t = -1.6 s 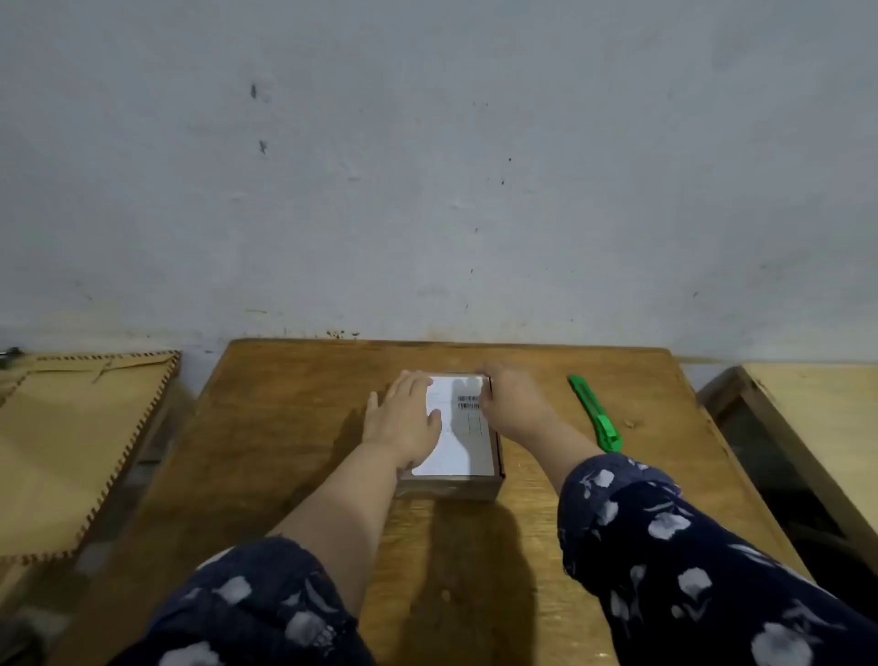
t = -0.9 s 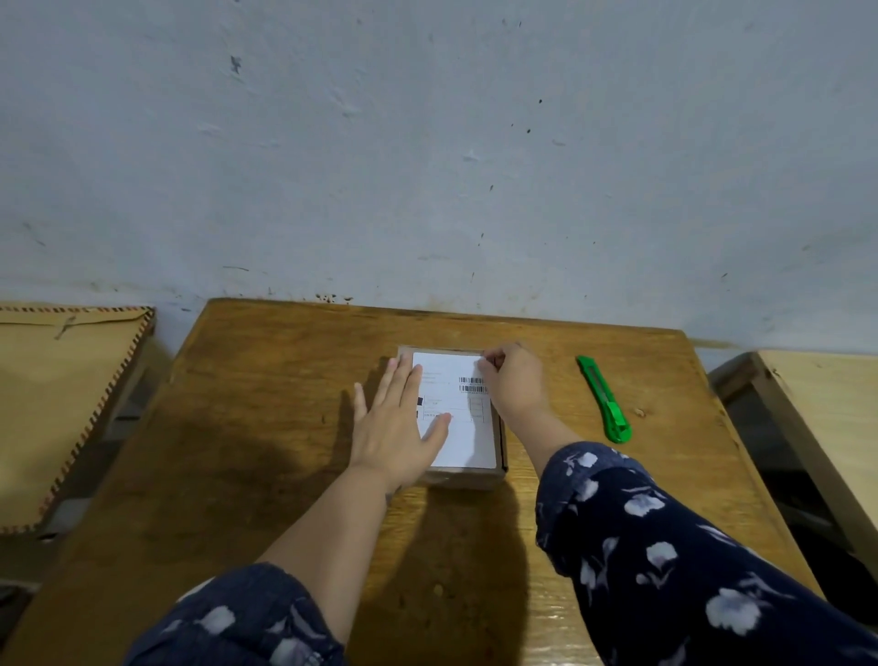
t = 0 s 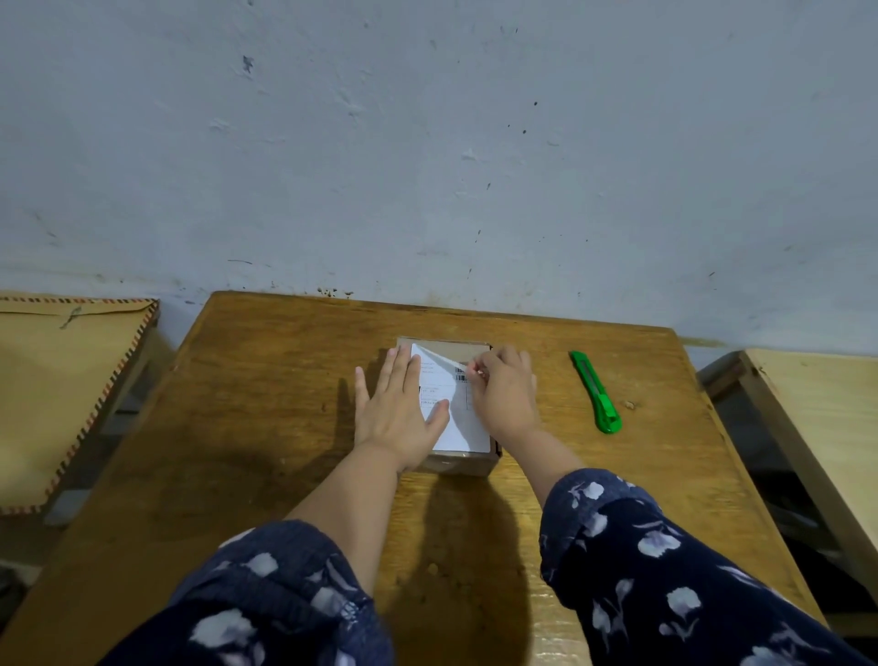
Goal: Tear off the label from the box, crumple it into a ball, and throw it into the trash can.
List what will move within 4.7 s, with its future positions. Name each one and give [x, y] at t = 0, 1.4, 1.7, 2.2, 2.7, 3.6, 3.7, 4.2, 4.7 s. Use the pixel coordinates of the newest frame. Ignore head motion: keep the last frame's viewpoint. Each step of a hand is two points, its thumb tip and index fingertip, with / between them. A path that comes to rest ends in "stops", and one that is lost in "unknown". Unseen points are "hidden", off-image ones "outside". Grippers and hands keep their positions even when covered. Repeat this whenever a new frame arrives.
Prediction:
white shipping label: [451, 401] [456, 404] [454, 406] [454, 409] [449, 425] [460, 438] [462, 438] [468, 443] [489, 439]
small brown cardboard box: [447, 408] [447, 408] [447, 408] [447, 408] [447, 408] [456, 416] [457, 417] [457, 415] [470, 413]
left hand: [444, 393]/[412, 347] [444, 395]/[415, 343] [447, 396]/[415, 344] [447, 396]/[417, 347] [406, 424]/[404, 381] [402, 425]/[404, 385] [403, 426]/[406, 385] [403, 426]/[408, 384] [419, 426]/[419, 385]
right hand: [474, 366]/[469, 366] [453, 350]/[451, 358] [455, 353]/[452, 364] [449, 377]/[447, 366] [442, 386]/[433, 377] [467, 405]/[468, 409] [471, 409]/[472, 411] [480, 418]/[481, 423] [505, 417]/[511, 427]

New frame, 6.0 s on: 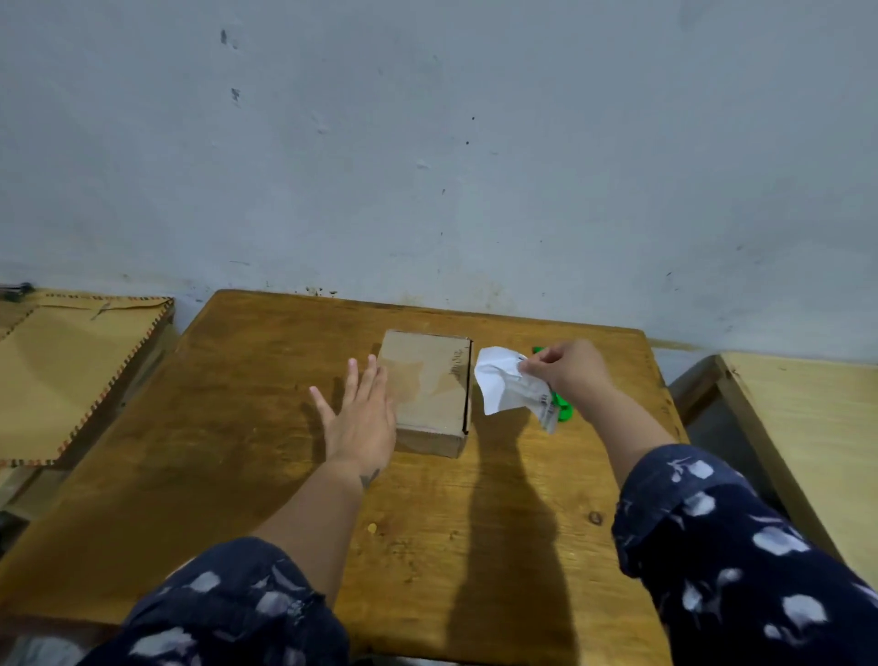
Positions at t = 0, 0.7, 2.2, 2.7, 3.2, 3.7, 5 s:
white shipping label: [514, 386] [510, 435] outside outside outside outside outside
left hand: [389, 392]/[382, 358] [485, 402]/[483, 389] outside outside outside outside outside
right hand: [518, 363]/[526, 369] [513, 407]/[526, 405] outside outside outside outside outside

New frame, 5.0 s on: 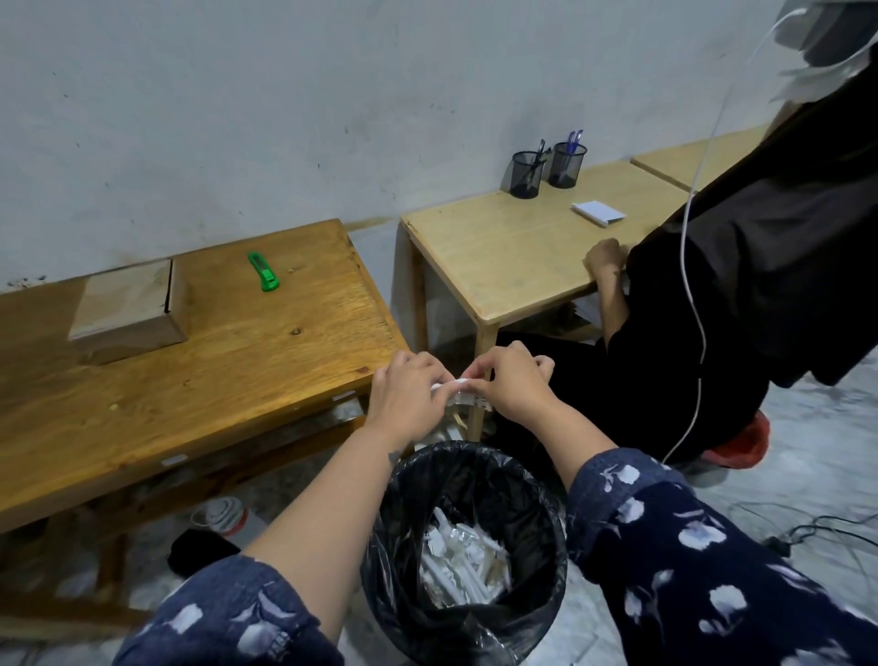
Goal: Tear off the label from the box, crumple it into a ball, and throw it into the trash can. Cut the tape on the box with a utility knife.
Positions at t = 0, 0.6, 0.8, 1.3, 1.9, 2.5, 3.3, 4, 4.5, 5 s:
white shipping label: [454, 386] [452, 410] [457, 412] [482, 436] hidden hidden hidden hidden hidden hidden
green utility knife: [263, 271] [263, 271] [263, 271] [263, 271] [263, 271] [263, 271] [263, 271] [258, 267] [190, 245] [179, 266]
left hand: [460, 376]/[457, 382] [447, 381]/[457, 398] [447, 389]/[459, 395] [460, 415]/[470, 419] [463, 469]/[468, 468] [340, 348]/[354, 344] [123, 282]/[126, 276] [137, 291]/[121, 287] [135, 287]/[116, 277] [132, 286]/[113, 276]
right hand: [455, 378]/[460, 380] [461, 387]/[466, 392] [475, 391]/[475, 399] [508, 426]/[504, 417] [507, 481]/[503, 471] [384, 346]/[375, 349] [233, 289]/[241, 281] [255, 277]/[268, 260] [193, 253]/[188, 244] [178, 265]/[178, 259]

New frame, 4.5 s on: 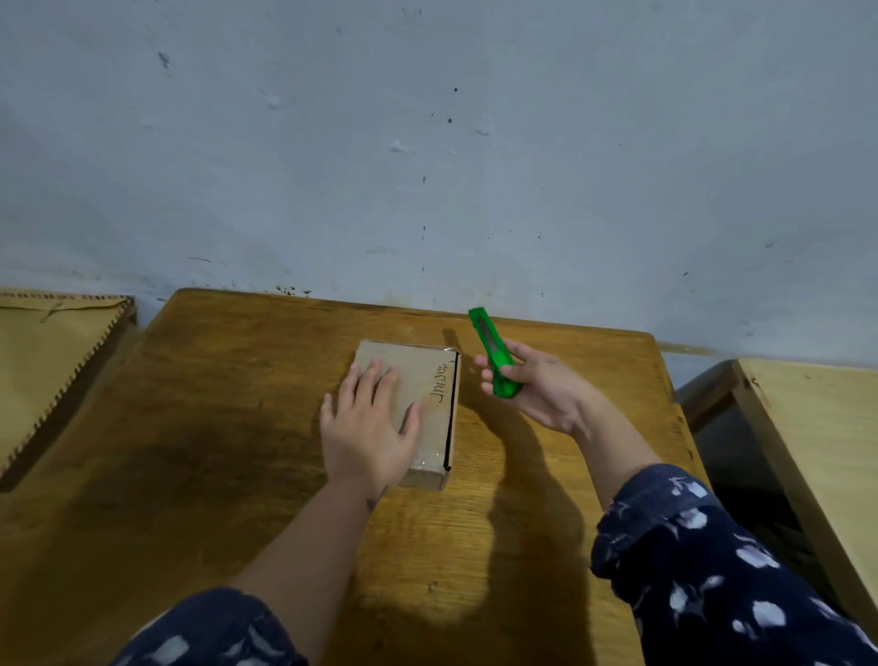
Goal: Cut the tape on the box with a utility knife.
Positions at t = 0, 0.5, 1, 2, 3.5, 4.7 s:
green utility knife: [494, 353] [472, 381] [451, 341] [416, 342] [439, 346] [472, 338]
left hand: [417, 399]/[394, 362] [415, 399]/[394, 362] [414, 399]/[389, 360] [415, 398]/[375, 357] stops
right hand: [499, 373]/[487, 342] [474, 385]/[471, 364] [462, 355]/[453, 329] [433, 345]/[409, 318] [460, 350]/[432, 323] [483, 336]/[464, 317]

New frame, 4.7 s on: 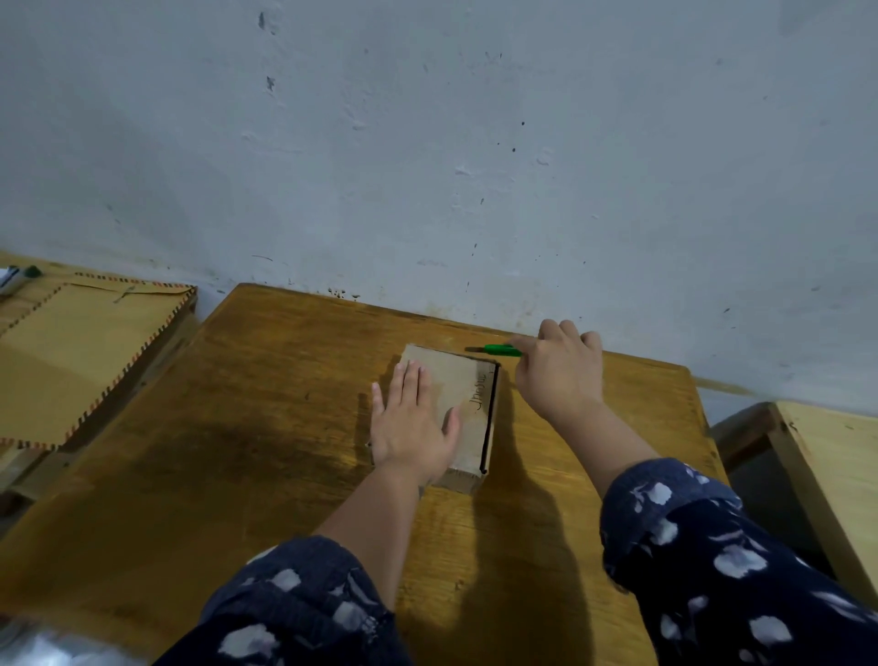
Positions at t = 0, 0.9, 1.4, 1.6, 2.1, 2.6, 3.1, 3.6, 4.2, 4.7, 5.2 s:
green utility knife: [516, 350] [524, 361] [516, 379] [510, 397] [463, 459] [426, 460] [462, 461] [512, 477] [568, 508] [581, 512] [610, 471]
left hand: [456, 400]/[422, 361] [455, 401]/[421, 360] [456, 401]/[423, 361] [458, 401]/[424, 360] [391, 461]/[402, 390] [391, 460]/[401, 390] [389, 456]/[399, 388] [392, 454]/[400, 388] [399, 456]/[399, 388] [445, 422]/[443, 375] [448, 421]/[449, 380]
right hand: [528, 349]/[509, 329] [536, 362]/[509, 343] [525, 382]/[514, 359] [519, 407]/[512, 379] [470, 459]/[460, 433] [435, 468]/[421, 444] [481, 472]/[452, 437] [537, 490]/[504, 455] [578, 520]/[566, 487] [566, 508]/[593, 478] [602, 473]/[629, 468]

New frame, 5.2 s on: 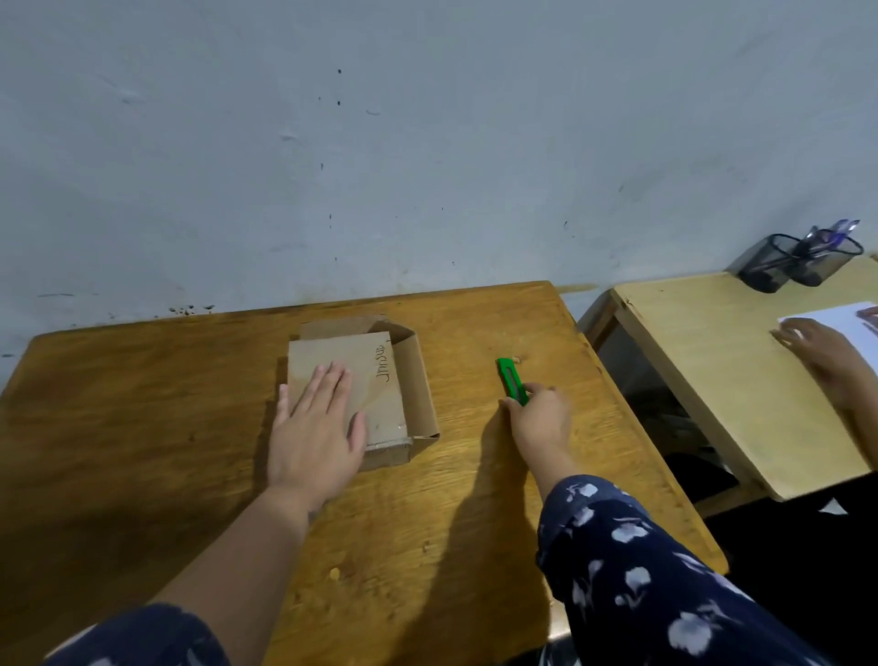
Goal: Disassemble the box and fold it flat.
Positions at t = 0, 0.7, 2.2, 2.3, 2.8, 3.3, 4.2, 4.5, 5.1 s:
small brown cardboard box: [357, 394] [352, 399] [327, 420] [336, 422] [319, 493] [317, 554] [302, 559] [303, 518] [304, 483]
left hand: [364, 405]/[349, 363] [349, 411]/[338, 364] [296, 426]/[301, 378] [296, 414]/[308, 374] [285, 459]/[300, 418] [227, 565]/[207, 503] [209, 580]/[194, 516] [190, 569]/[166, 506] [208, 490]/[185, 457]
right hand: [512, 395]/[531, 381] [402, 387]/[425, 370] [387, 361]/[367, 343] [408, 362]/[394, 348] [437, 477]/[431, 451] [443, 579]/[446, 527] [374, 439]/[380, 394] [380, 401]/[374, 362] [388, 321]/[390, 295]

